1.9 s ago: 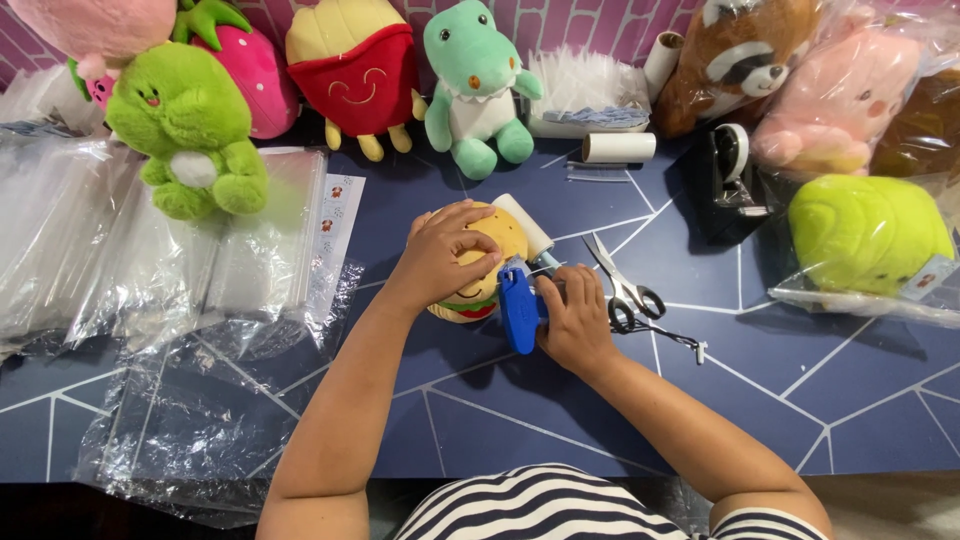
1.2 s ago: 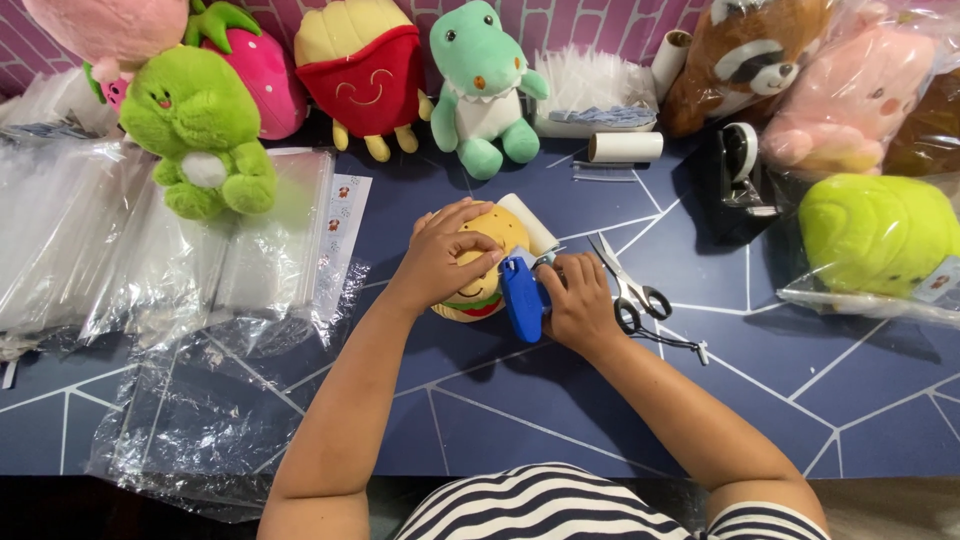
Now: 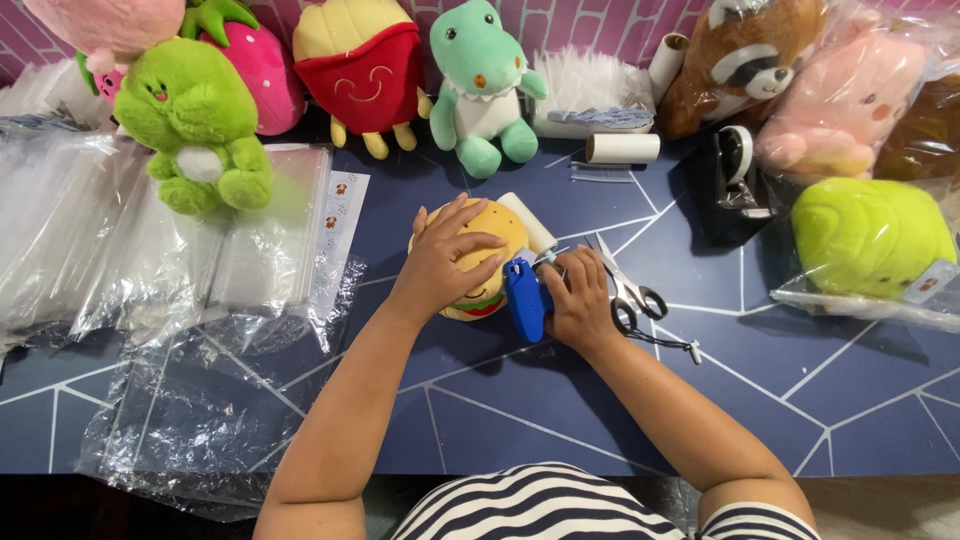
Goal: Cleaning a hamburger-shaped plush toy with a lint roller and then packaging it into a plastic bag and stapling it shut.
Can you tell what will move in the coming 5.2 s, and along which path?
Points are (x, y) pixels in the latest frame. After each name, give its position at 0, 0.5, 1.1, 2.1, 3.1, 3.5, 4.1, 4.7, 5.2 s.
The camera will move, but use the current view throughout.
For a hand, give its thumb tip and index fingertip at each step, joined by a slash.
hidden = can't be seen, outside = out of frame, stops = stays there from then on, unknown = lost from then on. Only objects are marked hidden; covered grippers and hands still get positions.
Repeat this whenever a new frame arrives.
blue tagging gun: (525, 300) (526, 301) (527, 301) (544, 309) (578, 312) (646, 250) (658, 263) stops
left hand: (502, 260)/(500, 250) (503, 263)/(504, 263) (502, 266)/(503, 264) (507, 261)/(502, 252) (511, 254)/(509, 246) (520, 283)/(515, 247) (499, 277)/(498, 222) (492, 304)/(472, 214) (314, 401)/(273, 367)
right hand: (555, 289)/(537, 268) (545, 285)/(537, 274) (542, 286)/(538, 279) (542, 304)/(545, 277) (564, 305)/(569, 280) (650, 277)/(670, 238) (531, 267)/(533, 229) (505, 251)/(521, 239) (509, 404)/(515, 398)

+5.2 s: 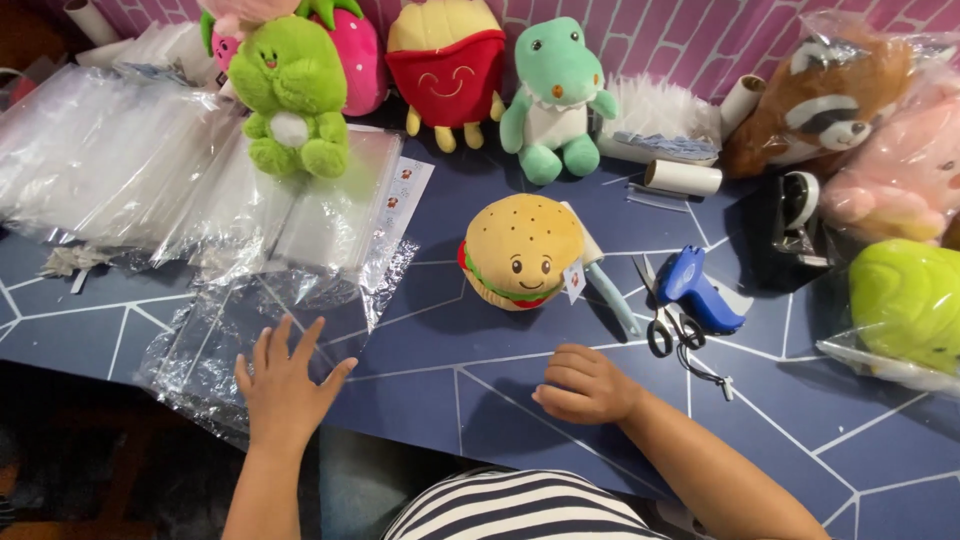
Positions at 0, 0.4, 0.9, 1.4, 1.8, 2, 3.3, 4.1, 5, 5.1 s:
hamburger plush toy: (522, 251) (522, 251) (519, 256) (583, 333) (583, 342) (597, 336) (546, 350) (500, 354) (491, 342) (490, 341)
clear plastic bag: (262, 345) (263, 340) (333, 356) (350, 388) (356, 370) (364, 358) (414, 307) (441, 277) (445, 256) (444, 260)
left hand: (352, 361)/(320, 323) (292, 363)/(296, 355) (244, 367)/(267, 370) (304, 295)/(307, 319) (451, 330)/(425, 287) (458, 373)/(446, 316) (465, 331)/(471, 338) (472, 340)/(490, 315) (471, 352)/(481, 314) (479, 353)/(478, 308)
right hand: (536, 397)/(543, 392) (521, 299)/(546, 249) (523, 301)/(554, 222) (600, 378)/(616, 287) (587, 396)/(617, 295) (610, 396)/(658, 294) (555, 410)/(578, 316) (547, 381)/(519, 272) (528, 350)/(532, 295) (527, 359)/(530, 298)

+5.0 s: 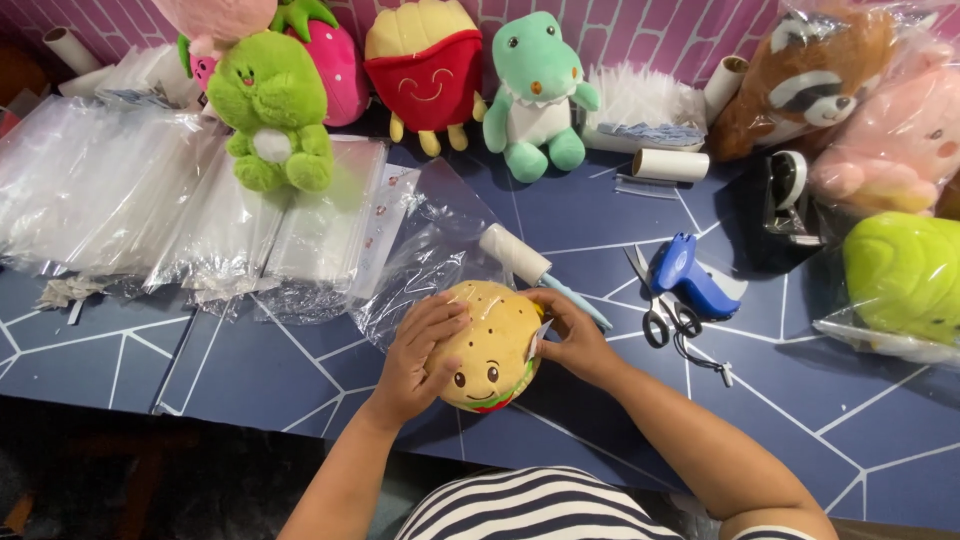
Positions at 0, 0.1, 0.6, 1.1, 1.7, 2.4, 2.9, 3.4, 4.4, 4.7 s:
hamburger plush toy: (483, 345) (482, 345) (472, 325) (463, 316) (454, 296) (462, 285) (468, 283) (456, 275) (462, 276) (458, 269)
clear plastic bag: (432, 262) (431, 267) (439, 273) (440, 263) (446, 266) (458, 252) (465, 262) (461, 278) stops
left hand: (461, 358)/(469, 318) (470, 358)/(466, 313) (462, 338)/(466, 318) (457, 367)/(397, 321) (433, 350)/(393, 320) (434, 347)/(402, 310) (437, 331)/(432, 328) (440, 342)/(421, 329) (443, 337)/(424, 305) (464, 339)/(406, 301)
right hand: (522, 350)/(523, 295) (521, 359)/(522, 297) (515, 334)/(530, 303) (505, 352)/(506, 263) (508, 318)/(523, 300) (497, 341)/(524, 270) (500, 316)/(524, 295) (505, 314)/(527, 283) (504, 296)/(519, 270) (488, 325)/(520, 262)

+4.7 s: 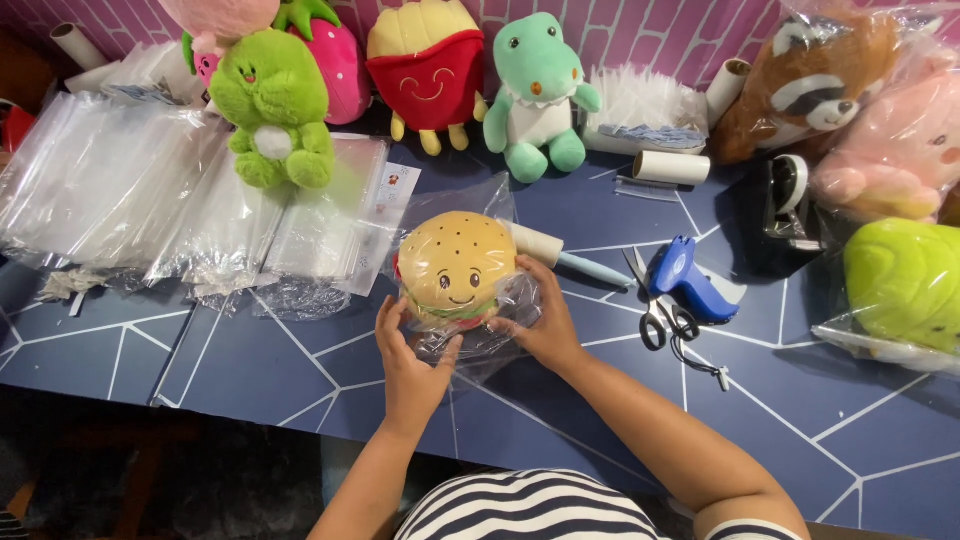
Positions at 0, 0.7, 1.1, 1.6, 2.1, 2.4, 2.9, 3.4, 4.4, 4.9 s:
hamburger plush toy: (458, 268) (448, 263) (454, 264) (453, 266) (451, 287) (449, 281) (452, 290) (448, 290) (453, 301) (451, 302)
clear plastic bag: (463, 282) (460, 294) (466, 311) (464, 329) (464, 343) (472, 344) (481, 353) (478, 348) (466, 328) (465, 328)
lint roller with light blue handle: (561, 256) (561, 256) (593, 206) (612, 214) stops
left hand: (462, 338)/(404, 299) (454, 347)/(410, 319) (435, 372)/(438, 363) (422, 429)/(419, 423) (404, 474)/(423, 449) (379, 354)/(383, 357) (498, 287)/(493, 260) (412, 404)/(391, 386) (402, 427)/(413, 412) (406, 419)/(404, 443)
right hand: (486, 325)/(519, 263) (534, 303)/(544, 238) (638, 229)/(609, 221) (529, 412)/(556, 333) (573, 408)/(553, 404) (561, 403)/(583, 348) (605, 384)/(605, 399) (581, 372)/(586, 355) (576, 389)/(568, 388) (562, 364)/(578, 386)

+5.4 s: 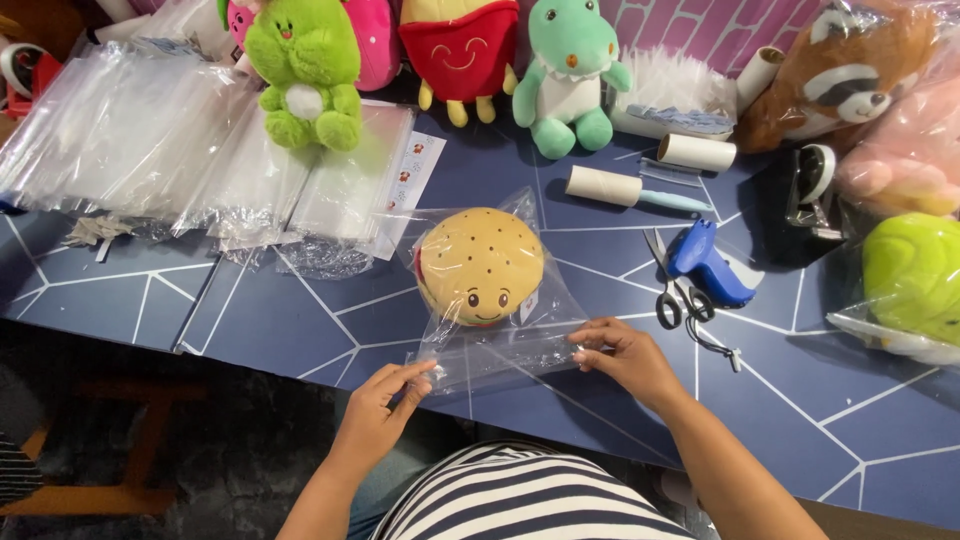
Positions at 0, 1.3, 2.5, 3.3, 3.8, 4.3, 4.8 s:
clear plastic bag: (487, 295) (479, 290) (480, 292) (475, 284) (477, 271) (482, 266) (487, 263)
left hand: (426, 387)/(436, 364) (410, 359)/(403, 377) (415, 386)/(420, 376) (426, 353)/(405, 382) (499, 351)/(489, 334) (502, 332)/(489, 335) (495, 323)/(483, 326)
right hand: (576, 355)/(569, 341) (579, 337)/(564, 344) (578, 337)/(572, 333) (545, 334)/(573, 324) (539, 308)/(569, 310) (552, 320)/(574, 297) (850, 209)/(832, 228)

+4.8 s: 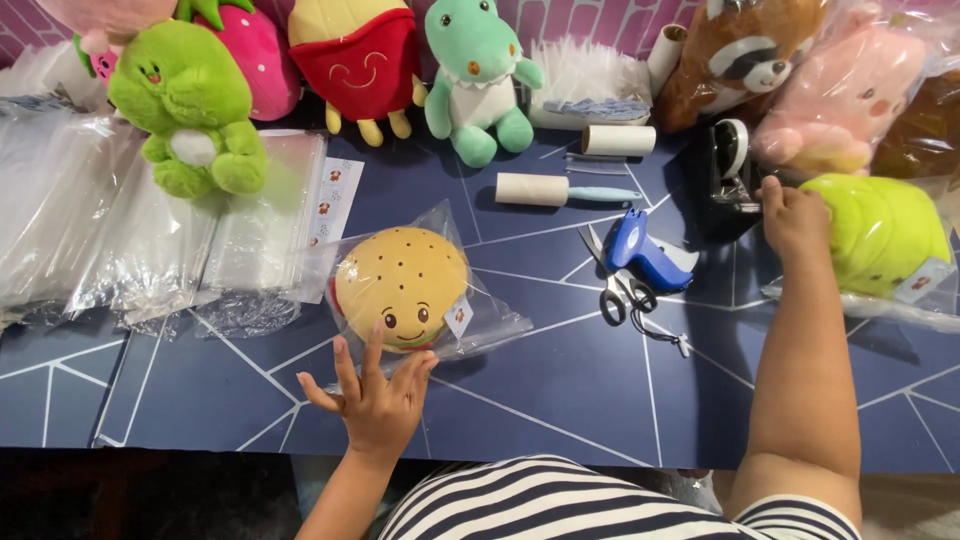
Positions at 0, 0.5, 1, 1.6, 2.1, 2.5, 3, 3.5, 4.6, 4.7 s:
clear plastic bag: (418, 293) (419, 292) (417, 292) (414, 298) (406, 304) (399, 304) (403, 297) stops
piece of clear tape: hidden (757, 187) (753, 216) (629, 253) (439, 367) (398, 373) (390, 368) hidden hidden hidden
right hand: (769, 176)/(757, 194) (777, 198)/(779, 212) (750, 215)/(758, 236) (634, 250)/(652, 252) (464, 383)/(458, 383) (448, 387)/(403, 372) (434, 385)/(382, 367) (442, 351)/(386, 355) (432, 348)/(438, 322) (431, 341)/(436, 321)

